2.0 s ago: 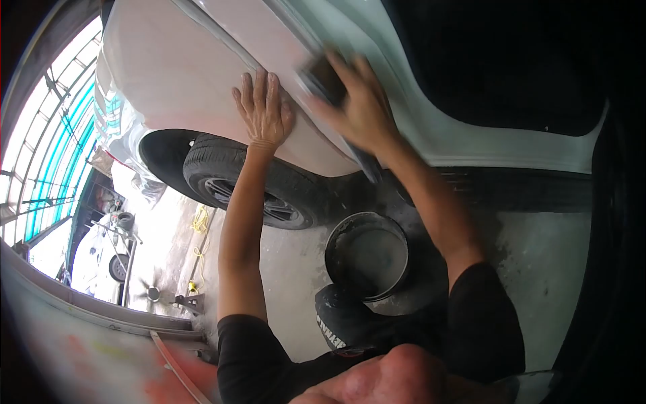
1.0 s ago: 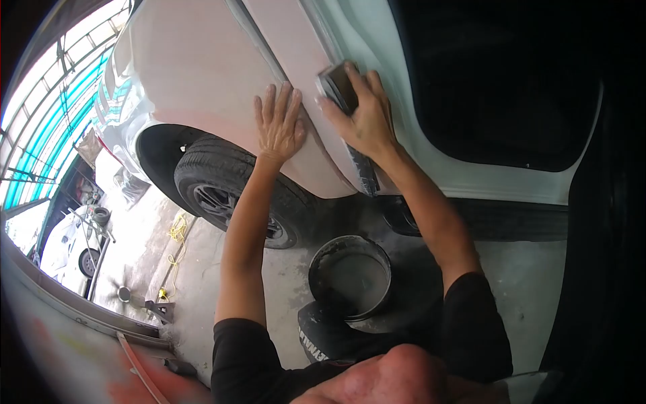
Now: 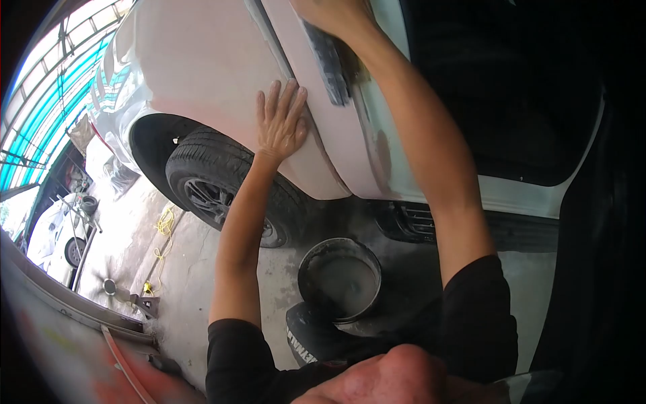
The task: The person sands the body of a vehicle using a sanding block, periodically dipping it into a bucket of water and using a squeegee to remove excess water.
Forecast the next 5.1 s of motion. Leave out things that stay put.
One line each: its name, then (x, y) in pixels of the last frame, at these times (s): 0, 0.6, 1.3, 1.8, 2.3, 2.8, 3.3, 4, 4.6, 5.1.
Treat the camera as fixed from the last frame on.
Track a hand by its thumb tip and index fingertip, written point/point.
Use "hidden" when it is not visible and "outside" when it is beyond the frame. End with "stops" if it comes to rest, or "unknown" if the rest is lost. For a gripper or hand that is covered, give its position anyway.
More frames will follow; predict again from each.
long sanding block wrapped in sandpaper: (325, 50) (358, 144) (358, 128) (365, 158) (355, 133) (362, 171) (369, 285) (394, 288) (419, 310) (404, 297)
small grey-green sponge: hidden (358, 283) (358, 283) (358, 283) (358, 283) (358, 283) (358, 283) (358, 283) (358, 283) (376, 127)
right hand: outside (337, 132)/(368, 93) (336, 119)/(364, 80) (343, 136)/(369, 96) (329, 103)/(357, 65) (343, 151)/(373, 114) (380, 254)/(376, 254) (411, 258)/(403, 259) (438, 280)/(430, 279) (420, 266)/(412, 269)

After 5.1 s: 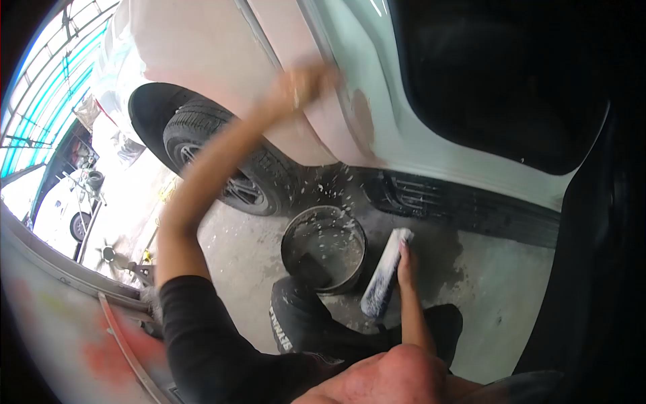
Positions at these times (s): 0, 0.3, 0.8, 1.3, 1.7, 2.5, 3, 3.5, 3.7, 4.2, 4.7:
long sanding block wrapped in sandpaper: (386, 273) (372, 269) (375, 273) (376, 232) (349, 136) (329, 104) (326, 104) (307, 71) outside (355, 182) (378, 258)
small grey-green sponge: (331, 77) (327, 43) (320, 39) (341, 103) hidden hidden hidden hidden hidden hidden hidden
left hand: (324, 83)/(330, 76) (307, 48)/(321, 41) (303, 41)/(315, 36) (331, 119)/(343, 107) (294, 98)/(288, 55) (294, 99)/(292, 59) (294, 99)/(289, 58) (293, 101)/(291, 59) (292, 100)/(291, 58) (326, 72)/(287, 30) outside
right hand: (404, 242)/(397, 244) (389, 236)/(381, 239) (389, 240)/(384, 242) (383, 194)/(381, 188) (335, 117)/(351, 90) (310, 97)/(338, 62) (303, 84)/(332, 49) (274, 38)/(305, 3) outside (340, 154)/(361, 125) (389, 225)/(387, 220)

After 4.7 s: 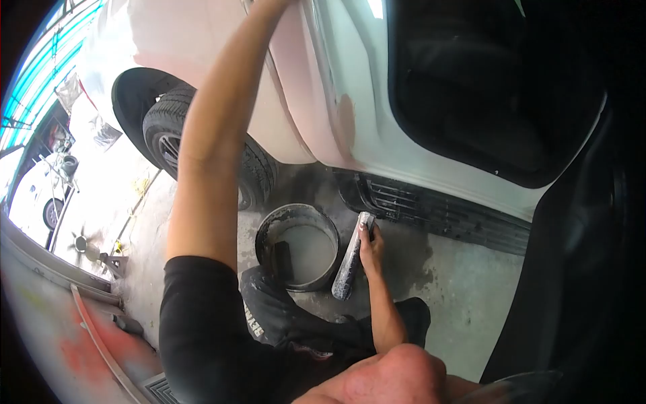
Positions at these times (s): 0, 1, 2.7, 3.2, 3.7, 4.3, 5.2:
long sanding block wrapped in sandpaper: (352, 256) (366, 277) hidden hidden outside outside outside
left hand: outside (310, 270)/(310, 268) unknown
right hand: (363, 225)/(361, 219) (376, 248)/(379, 243) unknown

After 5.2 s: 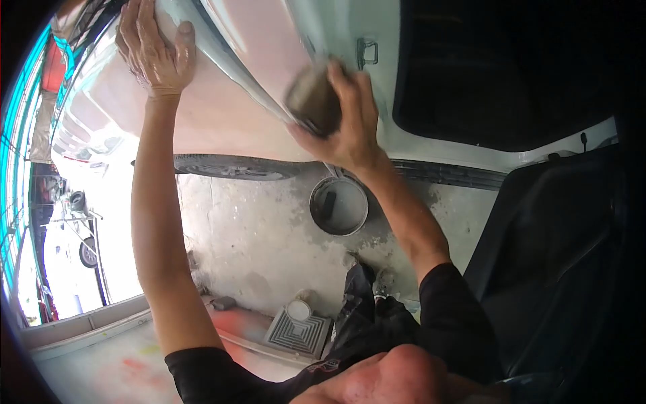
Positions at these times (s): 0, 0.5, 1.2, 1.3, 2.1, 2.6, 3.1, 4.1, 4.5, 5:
long sanding block wrapped in sandpaper: (316, 107) (315, 103) (279, 64) (264, 34) (331, 129) (324, 120) (309, 103) (310, 109) (323, 122) (322, 117)
left hand: (196, 16)/outside (191, 17)/outside (190, 16)/outside (190, 14)/outside (197, 15)/outside (199, 17)/outside (182, 19)/outside unknown
right hand: (292, 132)/(332, 64) (286, 120)/(328, 48) (239, 59)/outside (218, 36)/outside (310, 148)/(345, 95) (292, 133)/(336, 70) (287, 127)/(329, 58) (284, 119)/(324, 49) (301, 137)/(334, 81) (298, 133)/(332, 70)

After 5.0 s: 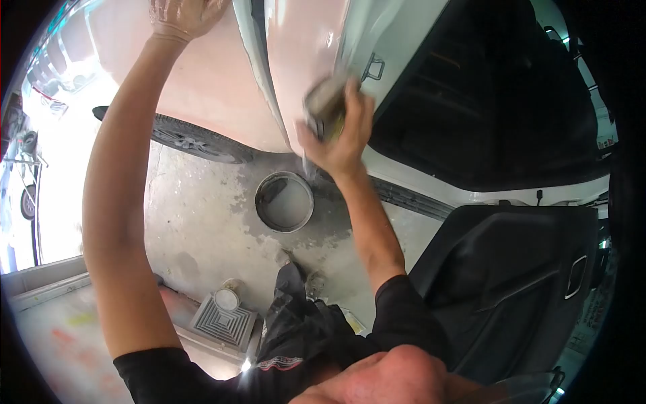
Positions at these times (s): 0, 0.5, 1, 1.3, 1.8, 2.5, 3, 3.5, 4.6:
long sanding block wrapped in sandpaper: (324, 113) (321, 94) (322, 101) (321, 123) (321, 135) (320, 131) (328, 67) (320, 115) (324, 80)
right hand: (292, 121)/(352, 74) (284, 100)/(358, 52) (289, 99)/(357, 50) (292, 130)/(346, 88) (296, 140)/(340, 102) (294, 137)/(341, 96) (286, 61)/(374, 4) (294, 120)/(351, 82) (286, 84)/(369, 37)

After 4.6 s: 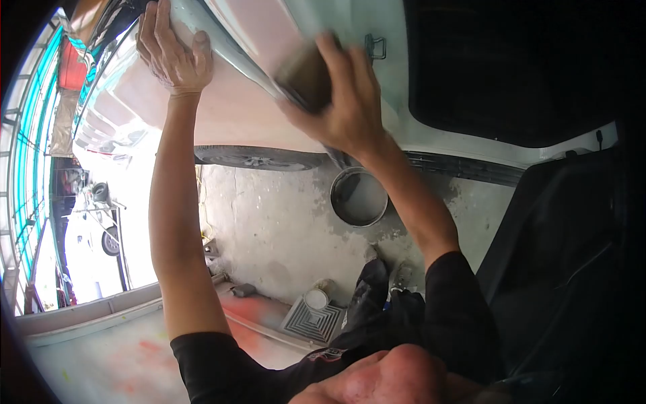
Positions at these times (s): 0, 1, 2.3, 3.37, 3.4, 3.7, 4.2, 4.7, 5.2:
long sanding block wrapped in sandpaper: (308, 86) (395, 222) (335, 103) (326, 122) (327, 125) (319, 105) (306, 89) (309, 87) (291, 66)
left hand: (210, 27)/outside (315, 28)/(237, 17) outside outside outside outside outside outside unknown
right hand: (283, 100)/(322, 32) (395, 184)/(394, 185) (315, 119)/(342, 56) (314, 118)/(335, 66) (315, 121)/(337, 70) (305, 107)/(333, 51) (287, 102)/(314, 40) (285, 103)/(320, 38) (269, 71)/outside

